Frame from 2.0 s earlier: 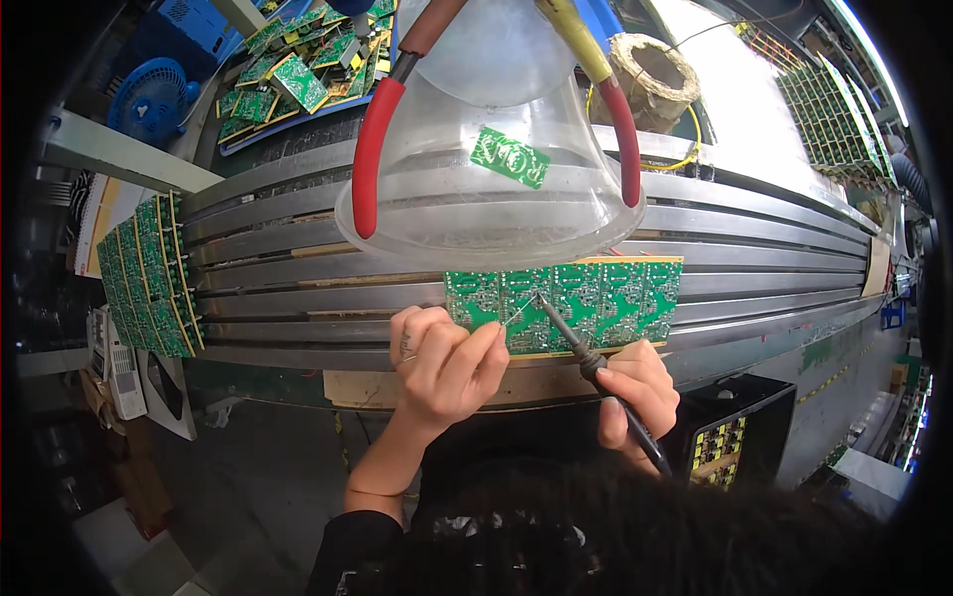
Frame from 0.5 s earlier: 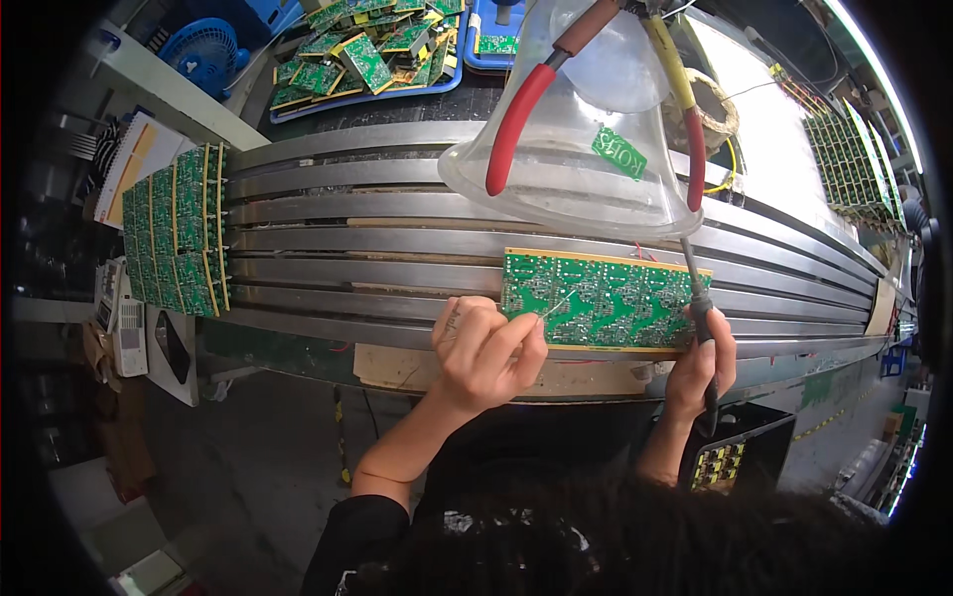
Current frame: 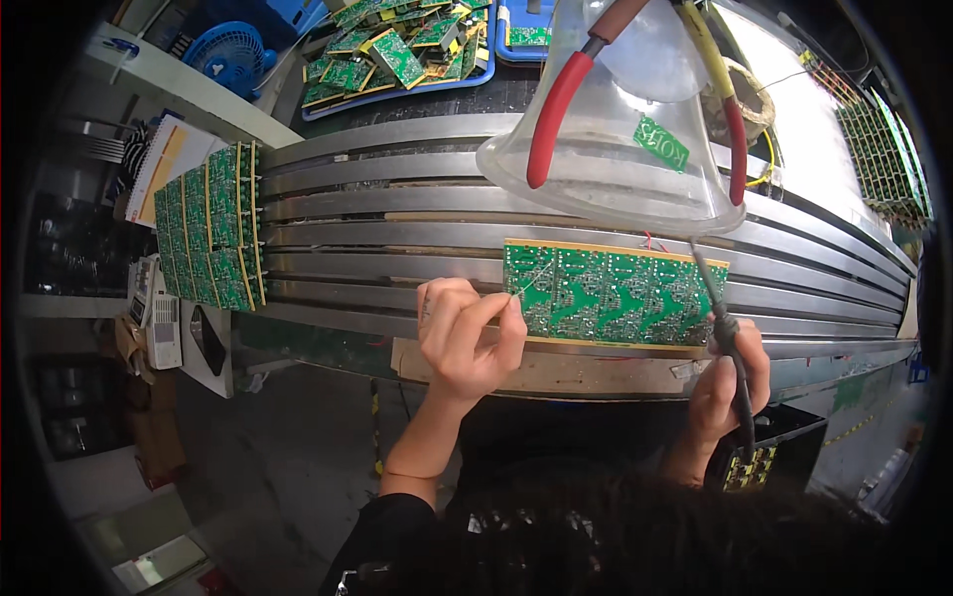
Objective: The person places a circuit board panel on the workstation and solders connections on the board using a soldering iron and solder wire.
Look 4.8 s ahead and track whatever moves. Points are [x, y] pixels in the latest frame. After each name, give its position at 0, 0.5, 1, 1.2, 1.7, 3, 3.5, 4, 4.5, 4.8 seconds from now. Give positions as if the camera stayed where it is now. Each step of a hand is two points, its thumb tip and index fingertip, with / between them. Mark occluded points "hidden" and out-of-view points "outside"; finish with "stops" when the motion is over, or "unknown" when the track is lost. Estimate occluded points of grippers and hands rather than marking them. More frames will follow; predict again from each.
green circuit board panel: [616, 297] [612, 298] [612, 298] [612, 298] [615, 299] [565, 293] stops
black soldering iron: [728, 337] [656, 355] [654, 355] [658, 353] [706, 340] [643, 363] [628, 370] [663, 384] [634, 399] [623, 396]
thin solder wire: [524, 289] [538, 304] [557, 303] [562, 301] [572, 310] [560, 311] [558, 308] [546, 347] [555, 343] [556, 340]
left hand: [508, 304]/[513, 301] [515, 315]/[521, 315] [537, 312]/[547, 312] [540, 311]/[548, 310] [548, 318]/[556, 318] [539, 322]/[545, 325] [540, 319]/[545, 319] [525, 357]/[531, 359] [535, 353]/[540, 356] [538, 348]/[543, 349]
right hand: [719, 369]/[723, 337] [646, 372]/[653, 346] [647, 374]/[652, 353] [648, 375]/[653, 353] [717, 361]/[707, 340] [645, 385]/[642, 357] [617, 389]/[622, 372] [666, 411]/[662, 385] [621, 419]/[623, 402] [612, 413]/[609, 402]

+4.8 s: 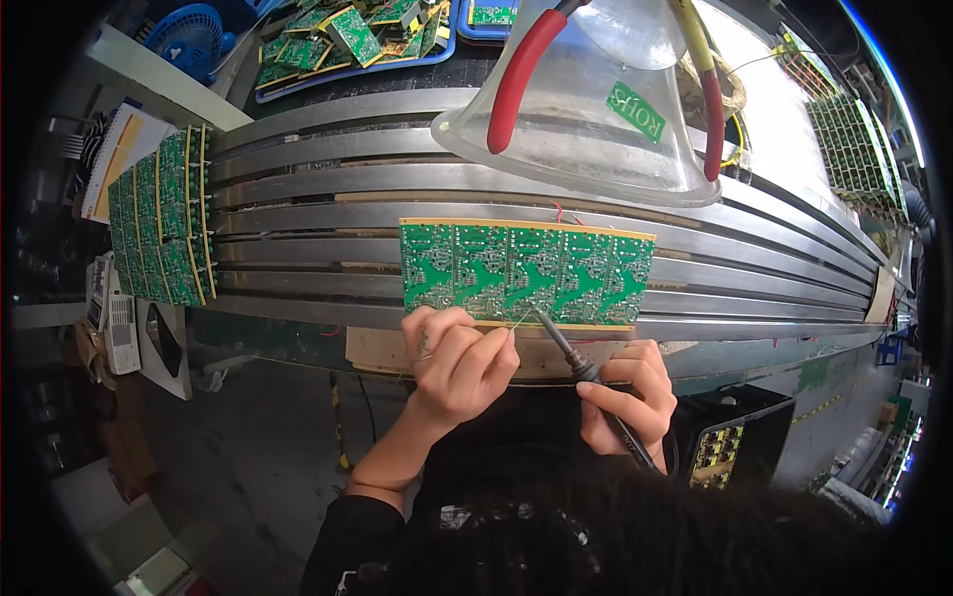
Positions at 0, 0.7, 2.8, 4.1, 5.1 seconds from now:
black soldering iron: [591, 380] [592, 382] [619, 367] [662, 362] [645, 368]
thin solder wire: [518, 323] [515, 324] [529, 322] [501, 314] [565, 323]
left hand: [499, 333]/[504, 333] [496, 334]/[501, 335] [506, 333]/[517, 333] [481, 325]/[487, 320] [539, 334]/[555, 331]
right hand: [580, 398]/[577, 387] [583, 403]/[578, 390] [625, 393]/[616, 374] [649, 394]/[650, 378] [640, 392]/[642, 371]

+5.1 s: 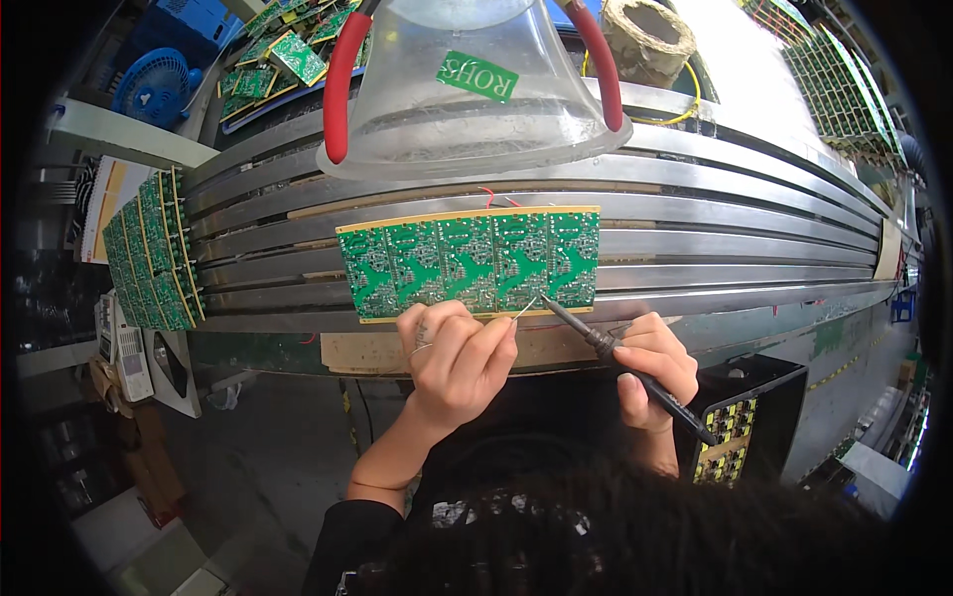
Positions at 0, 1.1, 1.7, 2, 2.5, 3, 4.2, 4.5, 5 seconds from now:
black soldering iron: [614, 352] [626, 361] [613, 334] [601, 326] [592, 333] [630, 316] [699, 164] [659, 273] [696, 273]
thin solder wire: [523, 310] [491, 306] [518, 277] [514, 267] [514, 267] [523, 254] [524, 259] [529, 261] [518, 428]
left hand: [498, 324]/[509, 320] [466, 319]/[471, 316] [494, 292]/[503, 288] [493, 283]/[499, 279] [492, 281]/[501, 277] [497, 274]/[508, 265] [503, 270]/[514, 267] [506, 277]/[517, 271] [673, 473]/[685, 474]
right hand: [610, 378]/[610, 355] [612, 389]/[611, 370] [611, 358]/[608, 336] [596, 351]/[595, 326] [579, 361]/[582, 339] [636, 351]/[630, 314] [684, 147]/[675, 108] [650, 303]/[656, 256] [689, 310]/[693, 265]

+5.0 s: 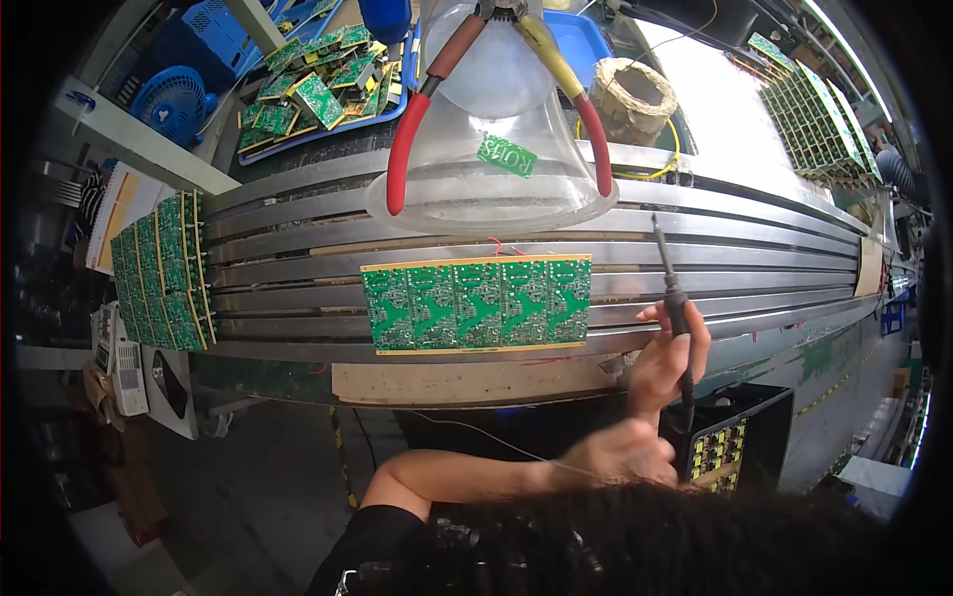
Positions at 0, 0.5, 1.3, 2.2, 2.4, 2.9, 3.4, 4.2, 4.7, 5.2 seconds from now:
black soldering iron: [677, 308] [673, 338] [641, 352] [624, 362] [628, 364] [689, 202] [647, 384] [643, 377] [650, 376] [656, 374]
thin solder wire: [521, 451] [537, 399] [561, 307] [558, 300] [535, 311] [536, 359] [553, 351] [566, 341] stops
left hand: [666, 485]/[677, 485] [544, 314]/[555, 311] [539, 318]/[549, 316] [536, 318]/[548, 315] [503, 328]/[519, 320] [498, 374]/[514, 367] [530, 362]/[541, 361] [543, 353]/[555, 349] stops
right hand: [672, 341]/[675, 302] [690, 359]/[688, 320] [646, 377]/[640, 353] [615, 386]/[619, 361] [620, 389]/[622, 364] [696, 185]/[697, 146] [638, 413]/[639, 385] [644, 402]/[638, 378] [647, 399]/[643, 377] [653, 397]/[644, 372]

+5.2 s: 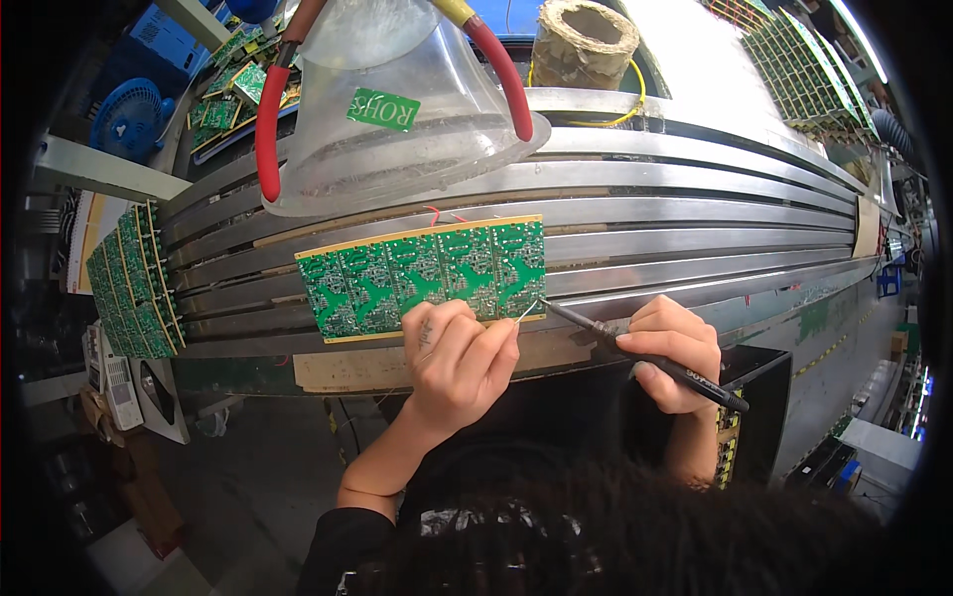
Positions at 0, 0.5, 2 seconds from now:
black soldering iron: [631, 347] [632, 340] [630, 138]
left hand: [503, 327]/[511, 325] [503, 327]/[513, 324] [338, 319]/[333, 315]
right hand: [630, 373]/[616, 346] [635, 367]/[618, 342] [596, 179]/[595, 146]

